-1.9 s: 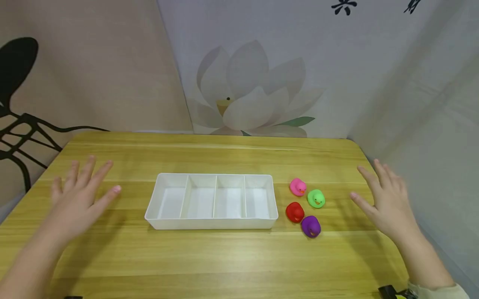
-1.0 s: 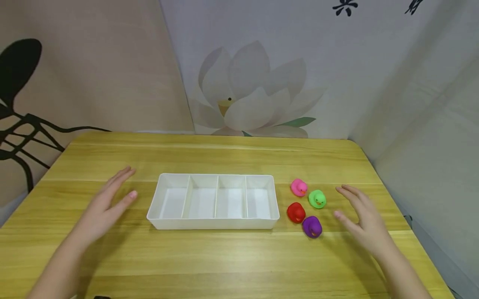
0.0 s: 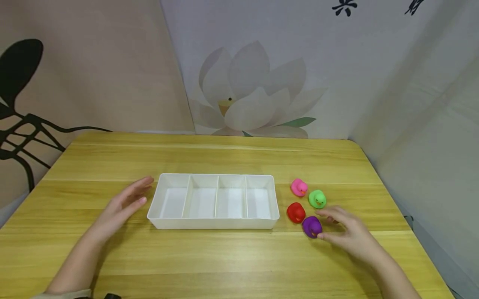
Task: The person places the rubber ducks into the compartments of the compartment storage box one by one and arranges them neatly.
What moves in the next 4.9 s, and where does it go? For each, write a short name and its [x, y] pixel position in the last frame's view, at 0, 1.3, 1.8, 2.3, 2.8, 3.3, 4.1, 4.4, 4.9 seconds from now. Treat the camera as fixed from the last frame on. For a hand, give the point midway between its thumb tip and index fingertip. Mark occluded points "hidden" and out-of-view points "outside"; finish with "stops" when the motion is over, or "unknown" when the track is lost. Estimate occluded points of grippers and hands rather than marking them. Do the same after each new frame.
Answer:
purple rubber duck: [312, 227] [313, 227] [313, 227] [315, 225] [316, 220] [312, 213] [299, 200] [288, 197] [270, 193]
right hand: [312, 225] [307, 229] [308, 230] [311, 228] [311, 223] [309, 217] [295, 205] [286, 201] [266, 197]

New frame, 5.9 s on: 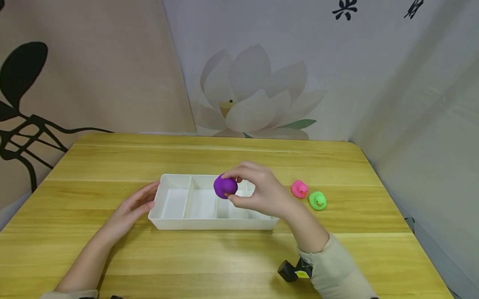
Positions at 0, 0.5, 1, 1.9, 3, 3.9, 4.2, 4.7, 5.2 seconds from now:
purple rubber duck: [225, 187] [208, 186] [195, 190] [178, 192] [175, 196] [174, 200] [173, 201] stops
right hand: [222, 189] [203, 188] [191, 191] [174, 192] [169, 196] [167, 199] stops

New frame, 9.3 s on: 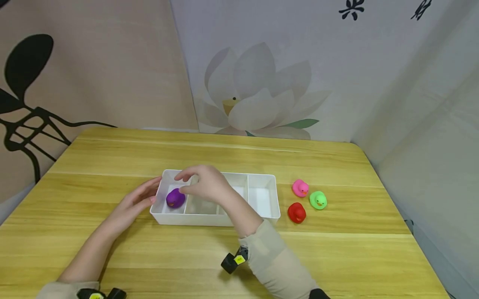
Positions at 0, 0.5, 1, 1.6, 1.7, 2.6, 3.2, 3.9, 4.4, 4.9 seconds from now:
right hand: [173, 185] [187, 184] [210, 189] [252, 200] [259, 201] [294, 211] [293, 214] [293, 214] [293, 212] [293, 210]

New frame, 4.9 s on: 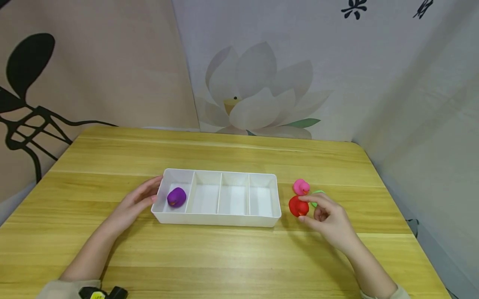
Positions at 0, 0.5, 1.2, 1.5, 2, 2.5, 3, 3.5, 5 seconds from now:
red rubber duck: [299, 206] [289, 199] [257, 191] [243, 189] [222, 187] [211, 187] [208, 189] [208, 192] [207, 197]
right hand: [294, 209] [286, 204] [252, 194] [237, 193] [215, 190] [205, 187] [201, 188] [200, 191] [199, 197]

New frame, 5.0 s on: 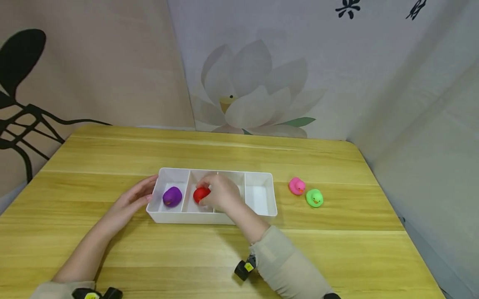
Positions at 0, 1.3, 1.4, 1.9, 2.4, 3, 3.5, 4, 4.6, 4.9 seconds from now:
right hand: [194, 196] [197, 190] [199, 188] [210, 188] [230, 197] [265, 199] [298, 200] [314, 200] stops

